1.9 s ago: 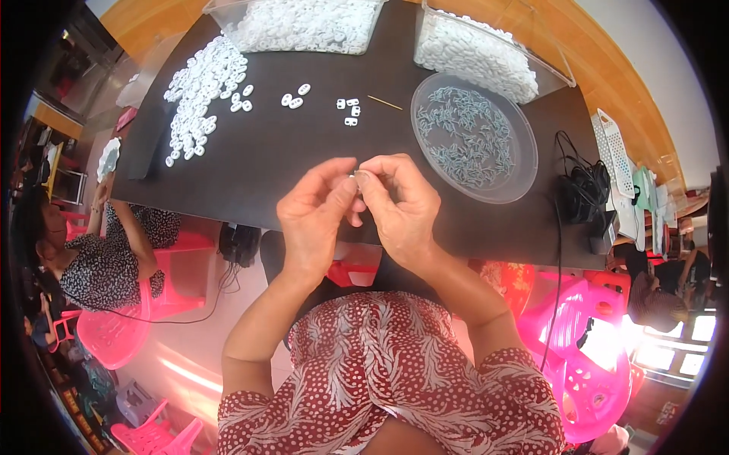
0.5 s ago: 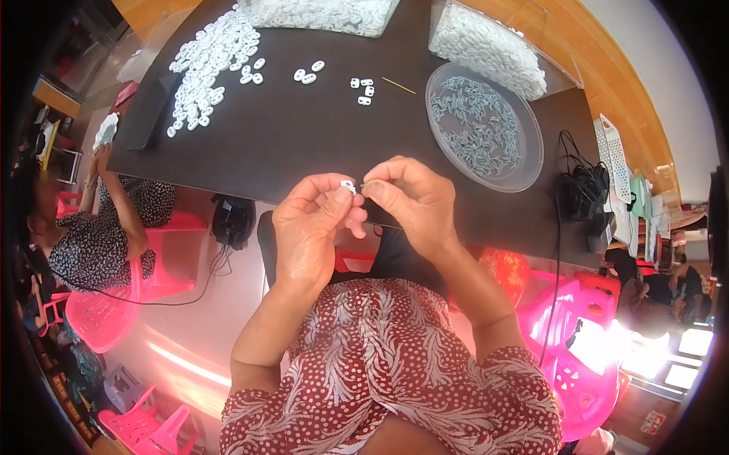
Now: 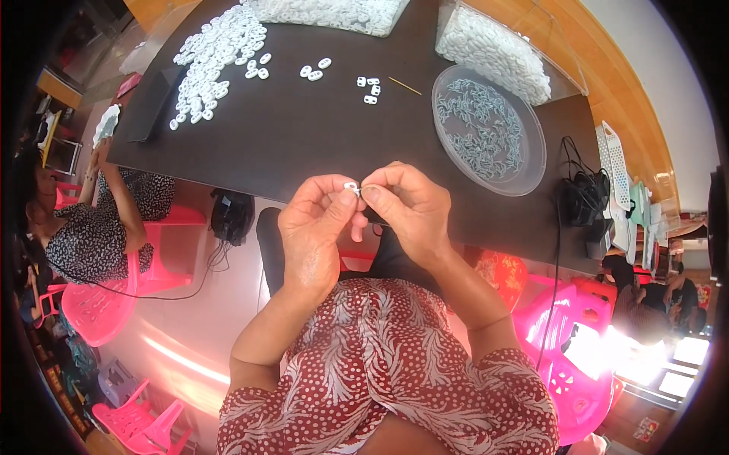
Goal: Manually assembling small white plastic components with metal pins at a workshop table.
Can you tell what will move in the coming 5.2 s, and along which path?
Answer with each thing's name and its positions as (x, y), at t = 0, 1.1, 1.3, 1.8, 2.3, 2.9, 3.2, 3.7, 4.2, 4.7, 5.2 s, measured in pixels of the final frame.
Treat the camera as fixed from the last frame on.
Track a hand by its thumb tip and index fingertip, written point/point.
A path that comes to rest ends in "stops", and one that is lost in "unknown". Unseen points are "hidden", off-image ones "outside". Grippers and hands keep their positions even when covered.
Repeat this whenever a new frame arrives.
small white rectangular plastic insert: (351, 188) (341, 181) (340, 184) (312, 167) (292, 169) (302, 165) (317, 172) (325, 181) (325, 185) stops
small metal pin: (359, 189) (349, 184) (341, 180) (322, 168) (302, 168) (310, 164) (325, 168) (333, 176) (332, 180) (331, 181) hidden
white oval plastic cover: (314, 75) (314, 75) (314, 75) (314, 75) (322, 96) (350, 137) (351, 156) (342, 166) (338, 169) (336, 172) (331, 178)
left hand: (348, 187)/(352, 187) (338, 185)/(341, 178) (339, 188)/(341, 179) (312, 170)/(314, 164) (290, 171)/(292, 165) (298, 168)/(301, 161) (313, 174)/(315, 161) (325, 185)/(324, 172) (327, 189)/(325, 175) stops
right hand: (369, 189)/(367, 186) (360, 181)/(361, 184) (354, 181)/(357, 185) (346, 115)/(345, 108) (332, 100)/(333, 96) (355, 141)/(350, 130) (357, 151)/(351, 148) (351, 160)/(345, 156) (348, 168)/(344, 158) (347, 171)/(344, 162) (344, 178)/(340, 167)

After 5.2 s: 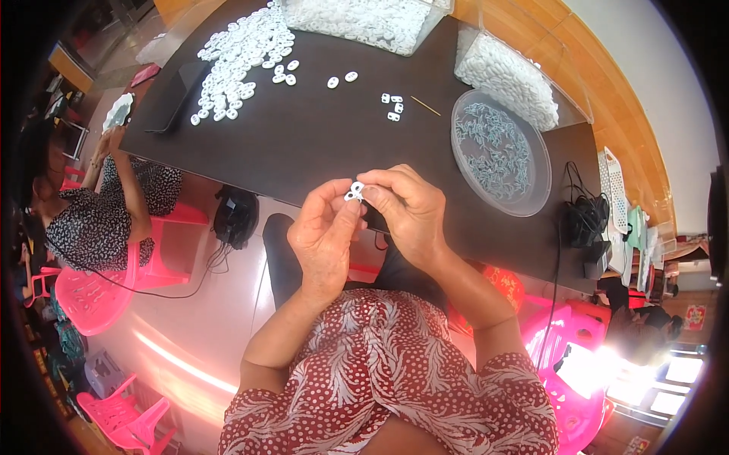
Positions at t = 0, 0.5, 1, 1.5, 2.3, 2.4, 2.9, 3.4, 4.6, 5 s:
small white rectangular plastic insert: (352, 197) (353, 200) (358, 202) (362, 206) (358, 215) (358, 216) (362, 221) (357, 220) (363, 172) (384, 176)
white oval plastic cover: (358, 189) (359, 194) (358, 193) (361, 198) (355, 206) (356, 208) (359, 211) (356, 209) (393, 158) (389, 152)
left hand: (353, 201)/(349, 182) (355, 203)/(352, 182) (349, 198)/(351, 179) (351, 203)/(352, 187) (347, 216)/(342, 190) (348, 217)/(343, 191) (351, 220)/(350, 196) (348, 217)/(345, 193) (356, 158)/(361, 164) (384, 156)/(386, 161)
right hand: (369, 190)/(366, 179) (371, 195)/(366, 185) (364, 215)/(365, 187) (365, 211)/(369, 188) (359, 225)/(367, 195) (359, 226)/(368, 196) (370, 215)/(368, 201) (369, 215)/(370, 201) (401, 157)/(399, 155) (400, 156)/(400, 148)

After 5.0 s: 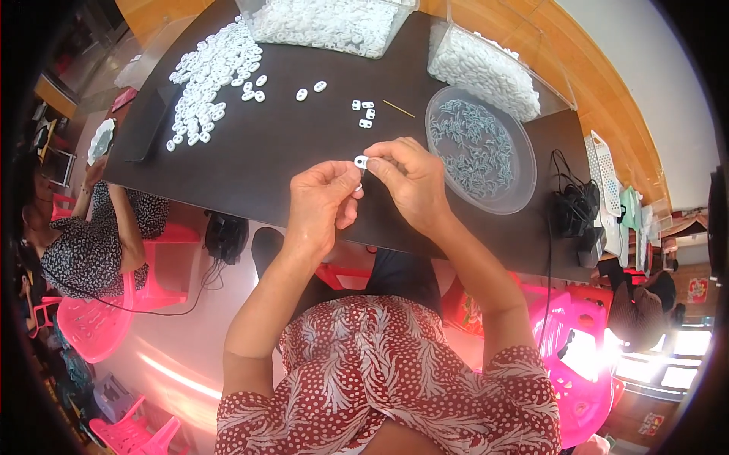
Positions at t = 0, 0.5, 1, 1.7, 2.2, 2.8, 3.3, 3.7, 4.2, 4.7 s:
small white rectangular plastic insert: (359, 187) (357, 199) (356, 216) (355, 208) (351, 209) (352, 213) (348, 215) (341, 209) (333, 206) (344, 206)
small metal pin: hidden hidden hidden (362, 203) (357, 208) (353, 207) (350, 206) (347, 206) (338, 200) (348, 199)
white oval plastic cover: (362, 162) (370, 154) (358, 167) (358, 167) (358, 167) (358, 167) (358, 167) (358, 167) (358, 167) (360, 185)
left hand: (356, 167)/(360, 171) (359, 178)/(359, 185) (360, 197)/(356, 204) (352, 204)/(356, 191) (351, 211)/(350, 193) (353, 214)/(352, 195) (349, 223)/(349, 198) (340, 209)/(336, 188) (332, 206)/(330, 186) (344, 205)/(344, 191)
right hand: (373, 164)/(373, 156) (377, 156)/(380, 151) (369, 200)/(366, 191) (375, 204)/(373, 200) (368, 207)/(365, 203) (366, 211)/(366, 210) (362, 215)/(360, 218) (365, 199)/(359, 198) (365, 169)/(364, 158) (369, 185)/(362, 177)

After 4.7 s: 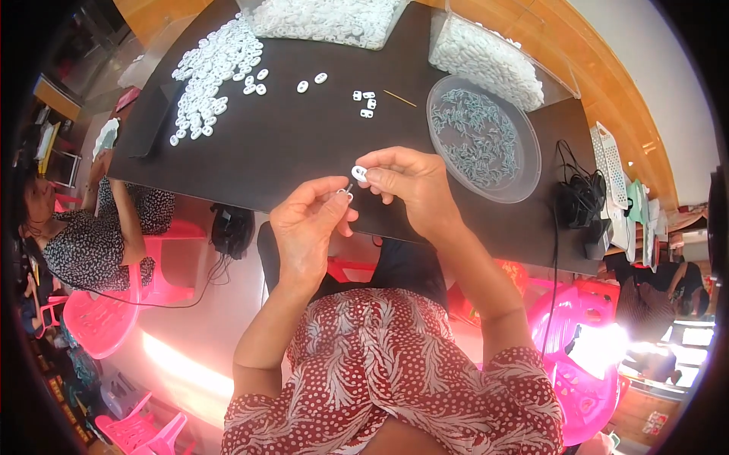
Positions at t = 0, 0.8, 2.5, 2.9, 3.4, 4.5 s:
small white rectangular plastic insert: (344, 195) (343, 195) (346, 205) (345, 209) (349, 211) (339, 226)
white oval plastic cover: (360, 174) (352, 180) (344, 198) (343, 201) (345, 205) (339, 221)
left hand: (344, 193)/(344, 180) (344, 194)/(342, 179) (337, 205)/(338, 184) (338, 210)/(336, 185) (338, 216)/(335, 194) (328, 232)/(328, 210)
right hand: (369, 173)/(362, 165) (362, 180)/(359, 173) (351, 212)/(352, 187) (350, 216)/(352, 185) (349, 218)/(354, 189) (334, 234)/(348, 206)

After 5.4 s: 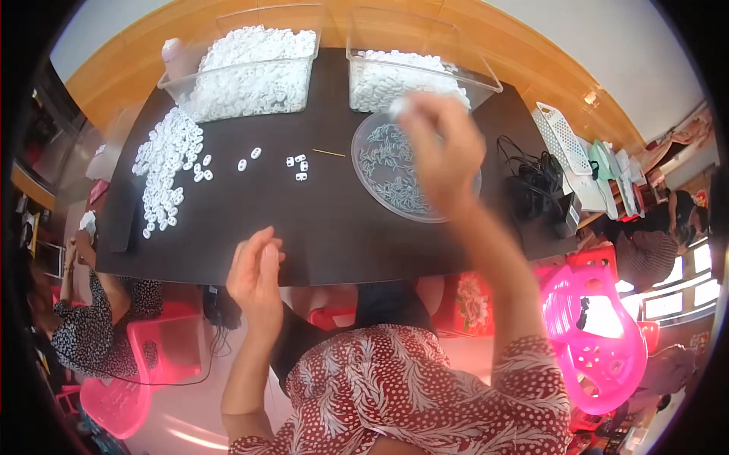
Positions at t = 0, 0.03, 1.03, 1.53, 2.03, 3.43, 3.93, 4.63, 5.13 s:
small white rectangular plastic insert: (301, 176) (301, 176) (313, 200) (328, 236) (322, 234) hidden hidden hidden hidden
left hand: (271, 246)/(271, 230) (272, 242)/(272, 226) (309, 202)/(299, 202) (331, 238)/(319, 240) (326, 236)/(317, 238) (387, 169)/(389, 174) (385, 167)/(386, 169) (381, 167)/(382, 169) (380, 166)/(376, 162)
right hand: (405, 114)/(410, 102) (418, 91)/(422, 81) (389, 166)/(386, 164) (391, 165)/(392, 163) (384, 164)/(390, 164) (405, 161)/(399, 166) (397, 172)/(394, 165) (398, 162)/(392, 162) (402, 168)/(402, 170)

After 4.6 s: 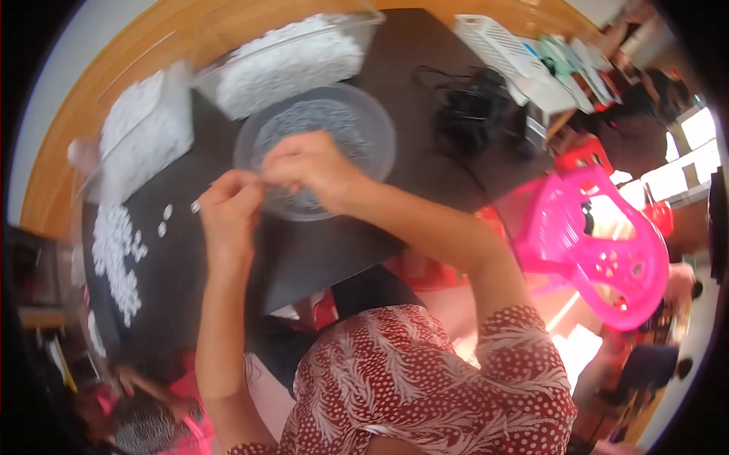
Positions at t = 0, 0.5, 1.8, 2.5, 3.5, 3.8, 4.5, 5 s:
small white rectangular plastic insert: hidden hidden (236, 277) (235, 282) (234, 287) (229, 286) (212, 290) (199, 311)
small metal pin: (269, 175) (272, 173) (245, 275) (247, 277) (240, 281) (238, 282) (218, 286) (203, 308)
left hand: (257, 185)/(259, 186) (258, 183)/(255, 178) (233, 279)/(237, 275) (233, 286)/(237, 282) (235, 293)/(235, 285) (228, 292)/(231, 285) (212, 296)/(215, 289) (196, 315)/(200, 310)
right hand: (268, 173)/(266, 173) (280, 174)/(283, 174) (252, 272)/(249, 268) (255, 273)/(251, 270) (247, 280)/(248, 280) (243, 279)/(241, 276) (200, 236)/(197, 231) (182, 216)/(178, 214)

